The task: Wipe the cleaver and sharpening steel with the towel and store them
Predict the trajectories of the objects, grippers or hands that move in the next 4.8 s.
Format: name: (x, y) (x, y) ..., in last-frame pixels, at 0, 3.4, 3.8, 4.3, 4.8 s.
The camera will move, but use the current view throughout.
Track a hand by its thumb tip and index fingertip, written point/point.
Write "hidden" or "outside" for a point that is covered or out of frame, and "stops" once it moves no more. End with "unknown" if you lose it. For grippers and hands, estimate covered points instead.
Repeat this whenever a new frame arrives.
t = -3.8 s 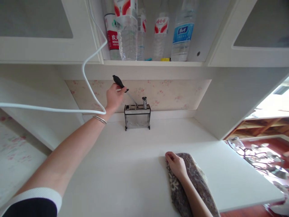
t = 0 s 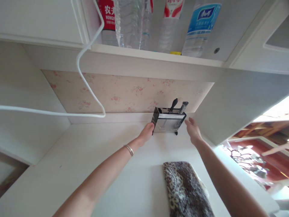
left hand: (155, 125)/(156, 125) (108, 206)/(112, 206) stops
right hand: (185, 121)/(185, 119) outside (126, 195)/(125, 201) (126, 199)/(124, 205) (125, 199)/(124, 205)

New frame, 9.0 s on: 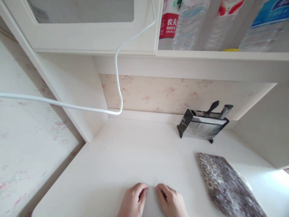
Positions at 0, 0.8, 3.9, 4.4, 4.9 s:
black and steel knife rack: (202, 127) (202, 127) (202, 127) (191, 126) (181, 125)
black-handled sharpening steel: (209, 112) (209, 112) (209, 112) (197, 111) (187, 110)
steel cleaver: (224, 112) (224, 112) (224, 112) (212, 112) (200, 112)
left hand: (146, 190)/(149, 193) (146, 186)/(148, 187) unknown
right hand: (159, 188)/(157, 195) (156, 190)/(156, 196) (222, 117)/(220, 119) unknown

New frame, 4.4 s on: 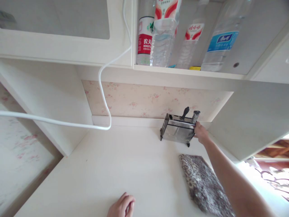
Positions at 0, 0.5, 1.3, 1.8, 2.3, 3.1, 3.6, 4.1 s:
black and steel knife rack: (173, 129) (165, 129) (164, 133) (157, 131) (116, 127) (107, 127) stops
black-handled sharpening steel: (178, 115) (169, 115) (167, 117) (160, 115) (117, 110) (105, 110) stops
steel cleaver: (189, 116) (180, 116) (177, 120) (171, 118) (127, 111) (114, 112) stops
gray-brown patterned towel: (205, 184) (205, 184) (205, 184) (205, 184) (205, 184) (205, 184) (176, 185) (139, 186)

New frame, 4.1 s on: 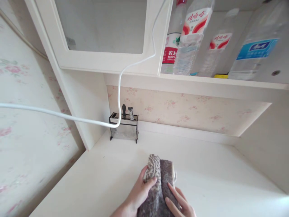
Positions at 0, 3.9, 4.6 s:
black-handled sharpening steel: (124, 112) (99, 179) (87, 177)
gray-brown patterned towel: (158, 189) (130, 190) (130, 190)
left hand: (156, 177)/(150, 165) (81, 214)/(92, 210) (77, 202)/(80, 195)

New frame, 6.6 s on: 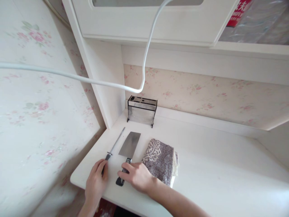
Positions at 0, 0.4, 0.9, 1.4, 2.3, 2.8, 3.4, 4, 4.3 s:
gray-brown patterned towel: (159, 164) (159, 164) (164, 164) (177, 184) (172, 182) stops
left hand: (107, 166)/(107, 162) (106, 166)/(107, 160) (110, 165)/(109, 162) (159, 177)/(157, 176) (157, 174)/(155, 176) stops
right hand: (124, 175)/(122, 174) (125, 178)/(124, 177) (152, 174)/(147, 168) (185, 185)/(186, 195) (188, 180)/(190, 195) stops

